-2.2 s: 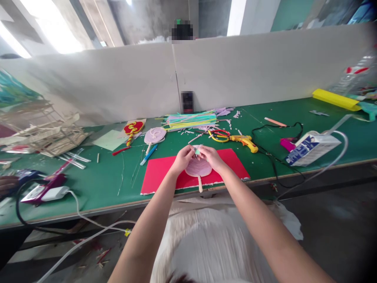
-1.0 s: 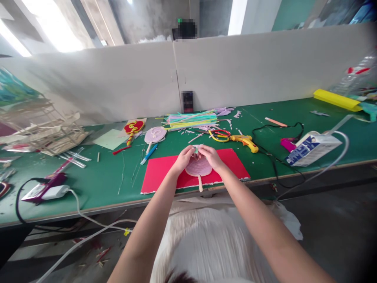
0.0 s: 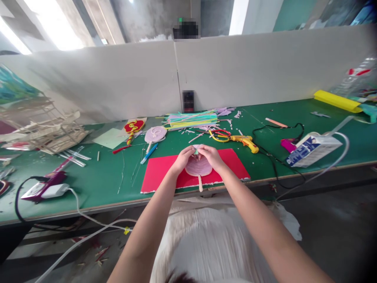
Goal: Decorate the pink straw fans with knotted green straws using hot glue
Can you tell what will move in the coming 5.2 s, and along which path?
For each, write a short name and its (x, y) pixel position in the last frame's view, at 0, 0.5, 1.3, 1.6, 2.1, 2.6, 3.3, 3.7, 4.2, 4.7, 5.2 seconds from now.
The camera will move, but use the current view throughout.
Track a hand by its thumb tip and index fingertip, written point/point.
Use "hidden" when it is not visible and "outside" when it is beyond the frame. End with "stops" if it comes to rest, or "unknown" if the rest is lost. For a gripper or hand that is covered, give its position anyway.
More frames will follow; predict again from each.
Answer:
left hand: (196, 150)/(196, 154) (196, 150)/(194, 153) (195, 147)/(193, 153) (196, 148)/(192, 154) (194, 149)/(192, 153) (194, 146)/(193, 153) (194, 148)/(193, 153) (194, 148)/(193, 153) (186, 142)/(188, 146) (192, 147)/(192, 147) (190, 147)/(190, 146)
right hand: (198, 150)/(199, 156) (199, 150)/(199, 155) (195, 152)/(198, 158) (195, 153)/(197, 159) (196, 153)/(196, 157) (196, 151)/(197, 156) (198, 149)/(197, 151) (198, 148)/(197, 151) (202, 144)/(203, 144) (202, 144)/(202, 145) (202, 145)/(203, 151)

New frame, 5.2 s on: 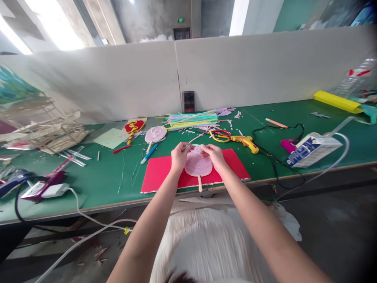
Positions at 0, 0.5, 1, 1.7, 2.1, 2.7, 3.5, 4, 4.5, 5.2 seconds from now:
left hand: (190, 147)/(191, 146) (191, 144)/(193, 144) (195, 145)/(195, 153) (196, 154)/(194, 159) (194, 150)/(194, 154) (195, 147)/(194, 150) (187, 148)/(186, 154) (189, 148)/(189, 154) (187, 150)/(185, 152) (185, 146)/(187, 146)
right hand: (202, 145)/(204, 151) (204, 143)/(205, 148) (205, 143)/(206, 147) (206, 148)/(208, 149) (207, 149)/(212, 152) (208, 146)/(212, 150) (198, 147)/(200, 152) (200, 146)/(202, 151) (205, 143)/(205, 146) (204, 143)/(203, 145)

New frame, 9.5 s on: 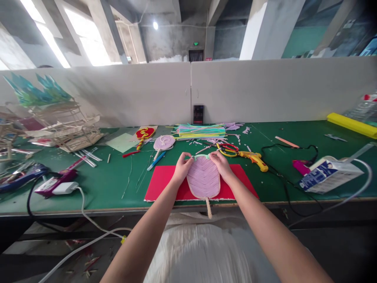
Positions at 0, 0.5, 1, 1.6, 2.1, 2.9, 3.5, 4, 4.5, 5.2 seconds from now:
pink straw fan: (203, 178) (203, 178) (204, 178) (204, 179) (204, 179) (203, 178) (203, 167) stops
red mat: (200, 182) (200, 182) (200, 182) (200, 182) (200, 182) (197, 182) (196, 170) stops
left hand: (195, 158)/(191, 159) (194, 159)/(191, 160) (195, 159)/(195, 155) (194, 158)/(195, 156) (196, 159)/(195, 157) (194, 156)/(192, 158) (195, 148)/(195, 151) (197, 150)/(198, 151) (194, 148)/(194, 150) (196, 148)/(197, 152)
right hand: (209, 156)/(211, 157) (209, 156)/(211, 157) (209, 156)/(212, 157) (209, 156)/(211, 156) (209, 155)/(211, 156) (207, 157)/(209, 157) (206, 148)/(208, 149) (206, 147)/(208, 150) (205, 147)/(206, 151) (204, 149)/(206, 152)

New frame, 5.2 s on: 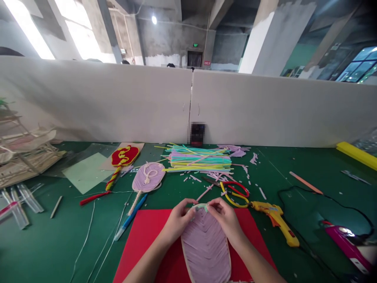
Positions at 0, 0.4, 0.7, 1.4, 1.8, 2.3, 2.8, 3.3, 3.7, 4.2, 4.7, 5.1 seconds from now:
knotted green straw: (200, 207) (201, 206) (199, 205) (196, 205) (198, 210) (197, 208) (198, 209) (203, 209) (204, 209) (205, 212) (205, 217) (205, 216)
yellow hot glue gun: (273, 214) (273, 214) (273, 214) (273, 214) (273, 214) (273, 214) (272, 212) (254, 196) (234, 190) (232, 193) (230, 194) (228, 195)
left hand: (198, 209)/(197, 205) (199, 210)/(197, 204) (199, 213)/(198, 201) (193, 210)/(194, 203) (195, 213)/(196, 206) (190, 213)/(194, 206) (193, 213)/(195, 203) (204, 199)/(204, 200) (200, 206)/(202, 204) (203, 212)/(203, 211) (203, 217)/(204, 219) (202, 216)/(203, 218)
right hand: (208, 205)/(210, 205) (209, 205)/(211, 204) (212, 203)/(215, 202) (208, 208)/(210, 205) (211, 211)/(213, 203) (264, 205)/(264, 206) (272, 220)/(282, 222) (256, 209)/(262, 198) (238, 201)/(239, 190) (238, 202)/(236, 191) (238, 203)/(235, 191) (237, 204)/(232, 192)

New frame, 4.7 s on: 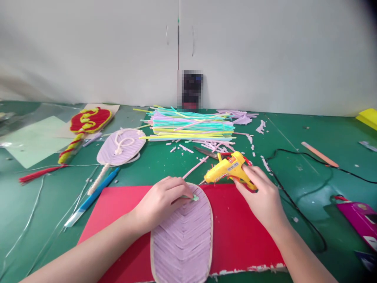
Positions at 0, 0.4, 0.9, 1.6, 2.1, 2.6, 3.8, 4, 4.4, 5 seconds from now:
knotted green straw: (193, 197) (193, 197) (193, 197) (193, 200) (195, 208) stops
yellow hot glue gun: (229, 169) (225, 171) (225, 172) (223, 173) (222, 174) (223, 175) stops
left hand: (189, 198)/(190, 200) (189, 197)/(190, 199) (189, 196)/(191, 198) (189, 200)/(190, 200) (192, 209)/(192, 211) stops

